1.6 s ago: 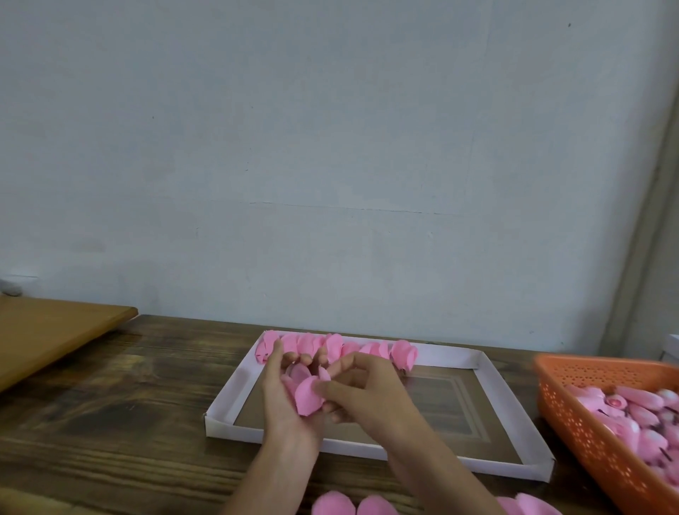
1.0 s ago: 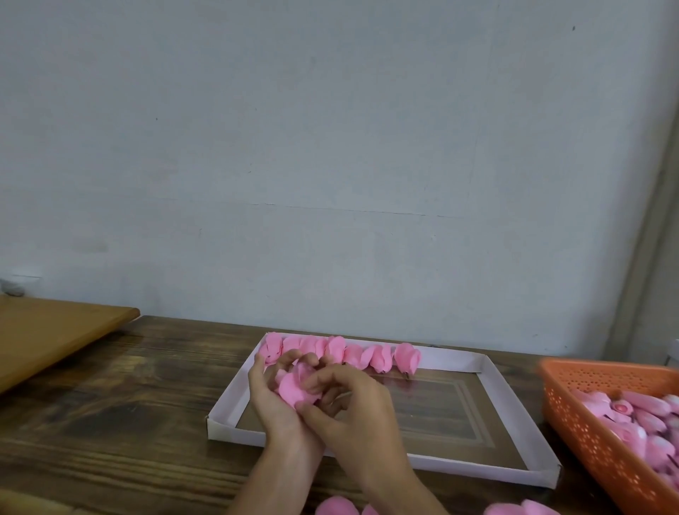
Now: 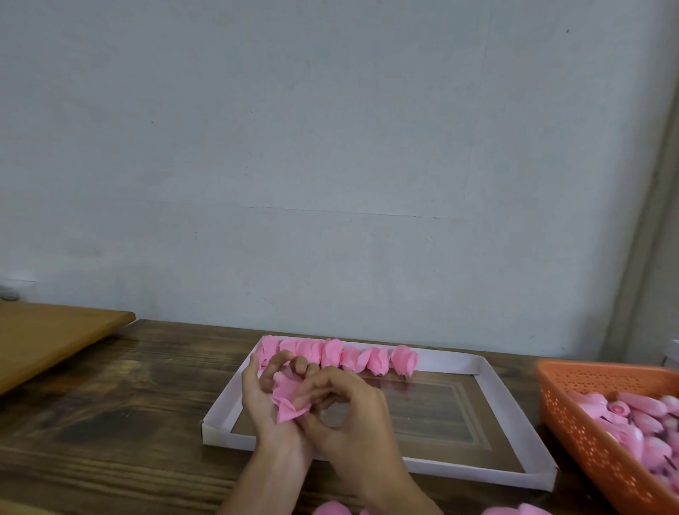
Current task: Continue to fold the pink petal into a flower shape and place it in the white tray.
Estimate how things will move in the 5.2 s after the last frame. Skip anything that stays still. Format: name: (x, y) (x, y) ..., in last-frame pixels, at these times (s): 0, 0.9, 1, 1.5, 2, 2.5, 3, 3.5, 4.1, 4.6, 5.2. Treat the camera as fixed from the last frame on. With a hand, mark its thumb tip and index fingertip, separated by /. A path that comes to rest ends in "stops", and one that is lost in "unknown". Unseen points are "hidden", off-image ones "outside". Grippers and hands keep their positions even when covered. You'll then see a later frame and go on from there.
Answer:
pink foam rose bud: (289, 394) (311, 367) (312, 367) (332, 381) (340, 389) (341, 390) (340, 392) (335, 393) (313, 385) (313, 386) (313, 394)
left hand: (260, 345)/(291, 359) (352, 377)/(333, 335) (354, 380)/(332, 337) (370, 394)/(350, 345) (377, 405)/(360, 363) (379, 397)/(355, 341) (377, 389)/(361, 352) (362, 395)/(355, 360) (331, 352)/(318, 343) (317, 340)/(309, 364) (322, 336)/(313, 382)
right hand: (301, 411)/(296, 400) (321, 386)/(321, 368) (321, 394)/(321, 366) (350, 387)/(329, 370) (345, 393)/(329, 381) (345, 392)/(355, 369) (341, 375)/(349, 360) (353, 386)/(319, 383) (310, 404)/(317, 380) (306, 398)/(303, 389) (314, 385)/(308, 400)

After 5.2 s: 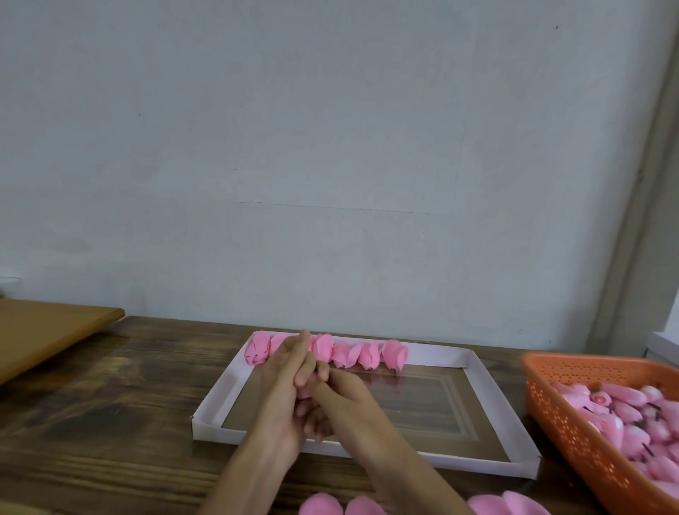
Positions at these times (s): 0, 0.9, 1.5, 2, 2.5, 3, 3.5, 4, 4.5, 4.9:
pink foam rose bud: (302, 389) (304, 391) (310, 368) (310, 373) (295, 369) (296, 370) (296, 376) (293, 373) stops
left hand: (311, 331)/(303, 377) (314, 329)/(305, 362) (353, 368)/(350, 373) (361, 373)/(349, 391) (322, 357)/(319, 378) (313, 368)/(312, 384) (318, 360)/(304, 393) (315, 362)/(308, 391) (311, 362)/(305, 392) (313, 364)/(297, 394)
right hand: (303, 380)/(298, 394) (306, 379)/(296, 385) (317, 356)/(303, 368) (322, 369)/(305, 403) (327, 379)/(292, 357) (323, 385)/(291, 368) (353, 483)/(351, 472) (355, 498)/(345, 488) (347, 490)/(335, 499) (361, 488)/(339, 497)

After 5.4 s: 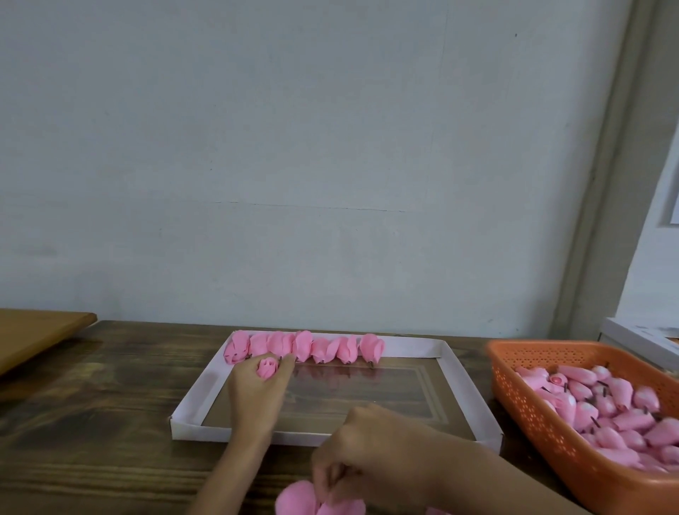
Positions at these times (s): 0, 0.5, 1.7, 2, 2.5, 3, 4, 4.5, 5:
pink foam rose bud: (267, 367) (266, 374) (275, 367) (278, 368) (282, 367) (284, 363) (316, 354) (303, 353) (331, 331)
pink five-lobed petal sheet: (319, 501) (324, 408) (313, 396) (308, 401) (308, 393) (309, 394) (309, 384) (298, 390) (318, 365)
left hand: (290, 360)/(274, 389) (293, 343)/(298, 349) (299, 336)/(306, 334) (301, 335)/(309, 336) (308, 345)/(311, 340) (308, 338)/(315, 331) (303, 353)/(303, 344) (293, 345)/(298, 340) (304, 355)/(309, 349)
right hand: (331, 475)/(327, 488) (343, 390)/(339, 394) (299, 386)/(321, 374) (303, 386)/(311, 393) (302, 378)/(305, 384) (302, 362)/(290, 360) (308, 354)/(311, 344) (297, 369)/(299, 348) (322, 343)/(327, 319)

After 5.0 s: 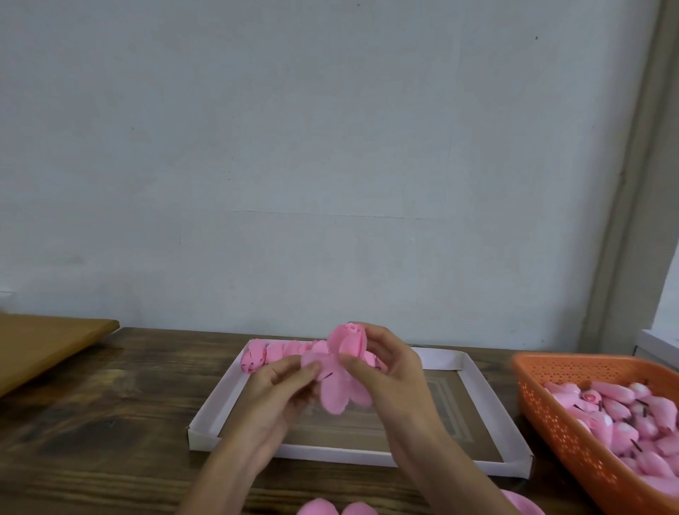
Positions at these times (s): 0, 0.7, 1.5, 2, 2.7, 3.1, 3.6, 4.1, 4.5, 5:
pink foam rose bud: (349, 343) (340, 348) (316, 384) (307, 392) (288, 398) (288, 394) (302, 382) (315, 386) (289, 393) (290, 392)
pink five-lobed petal sheet: (336, 377) (340, 386) (320, 412) (316, 411) (318, 426) (310, 417) (314, 401) (317, 395) (311, 413) (304, 404)
left hand: (322, 367)/(327, 360) (316, 350)/(323, 348) (270, 346)/(332, 348) (289, 347)/(319, 377) (264, 358)/(293, 380) (253, 358)/(292, 376) (266, 340)/(320, 365) (291, 339)/(327, 368) (273, 344)/(295, 371) (266, 343)/(299, 371)
right hand: (340, 355)/(345, 330) (336, 361)/(331, 342) (319, 398)/(311, 375) (318, 408)/(331, 398) (306, 435)/(324, 414) (310, 420)/(301, 416) (305, 409)/(301, 398) (319, 413)/(332, 387) (317, 425)/(339, 385) (299, 414)/(312, 406)

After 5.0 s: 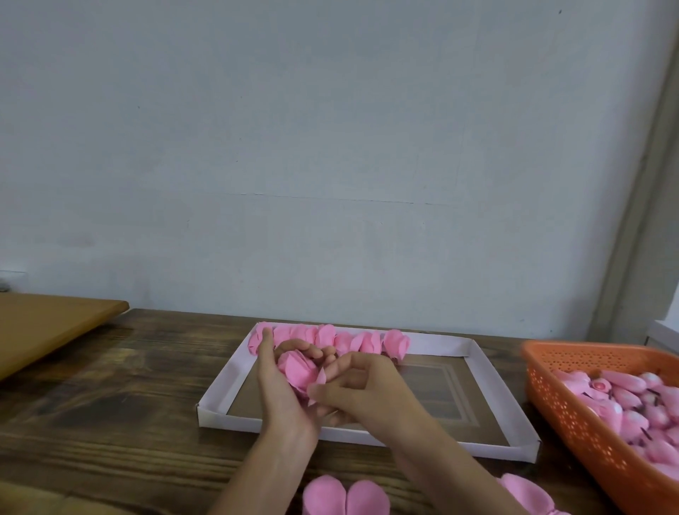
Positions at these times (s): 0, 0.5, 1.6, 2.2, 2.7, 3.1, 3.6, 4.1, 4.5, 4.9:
pink five-lobed petal sheet: (312, 383) (299, 375) (295, 369) (292, 369) (294, 372) (306, 373) (309, 374) (311, 375) (307, 373) (311, 378)
left hand: (275, 324)/(307, 352) (271, 319)/(304, 353) (265, 315)/(303, 347) (264, 315)/(298, 346) (268, 317)/(307, 352) (277, 315)/(315, 353) (285, 318)/(325, 335) (292, 318)/(326, 343) (286, 321)/(315, 348) (284, 321)/(310, 355)
right hand: (307, 393)/(320, 385) (297, 392)/(300, 378) (303, 389)/(296, 387) (299, 398)/(293, 396) (305, 384)/(303, 384) (324, 379)/(317, 367) (322, 376)/(323, 371) (328, 375)/(322, 368) (299, 393)/(298, 367) (308, 388)/(315, 385)

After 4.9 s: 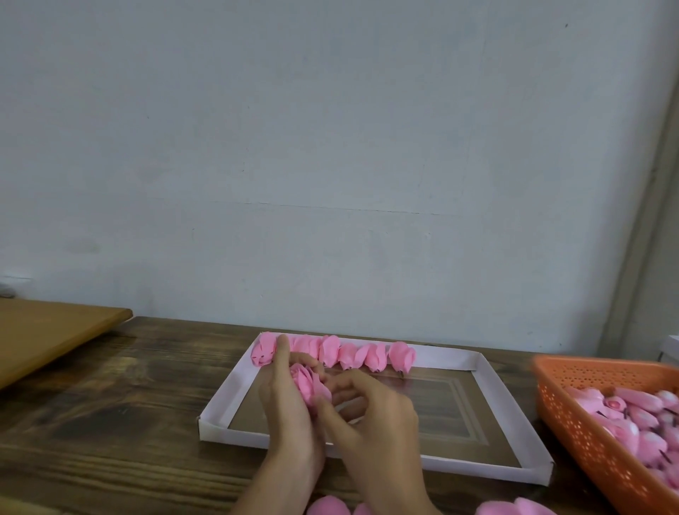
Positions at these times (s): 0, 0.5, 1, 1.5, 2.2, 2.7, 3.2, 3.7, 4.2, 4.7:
pink foam rose bud: (310, 387) (312, 386) (312, 376) (338, 398) (345, 402) (346, 410) (353, 413) (362, 407) (356, 396) (320, 368)
pink five-lobed petal sheet: (315, 393) (315, 394) (312, 383) (338, 408) (344, 415) (344, 422) (351, 421) (356, 412) (355, 403) (326, 373)
left hand: (289, 333)/(315, 368) (293, 340)/(316, 382) (309, 328)/(324, 363) (326, 336)/(370, 367) (321, 334)/(376, 366) (331, 338)/(375, 386) (385, 372)/(398, 385) (398, 458)/(400, 385) (407, 426)/(387, 412) (365, 358)/(370, 350)
right hand: (312, 403)/(320, 401) (329, 417)/(331, 412) (322, 402)/(301, 380) (340, 420)/(318, 368) (345, 410)/(340, 378) (341, 414)/(344, 396) (358, 411)/(365, 385) (365, 413)/(370, 389) (370, 370)/(366, 349) (328, 388)/(332, 361)

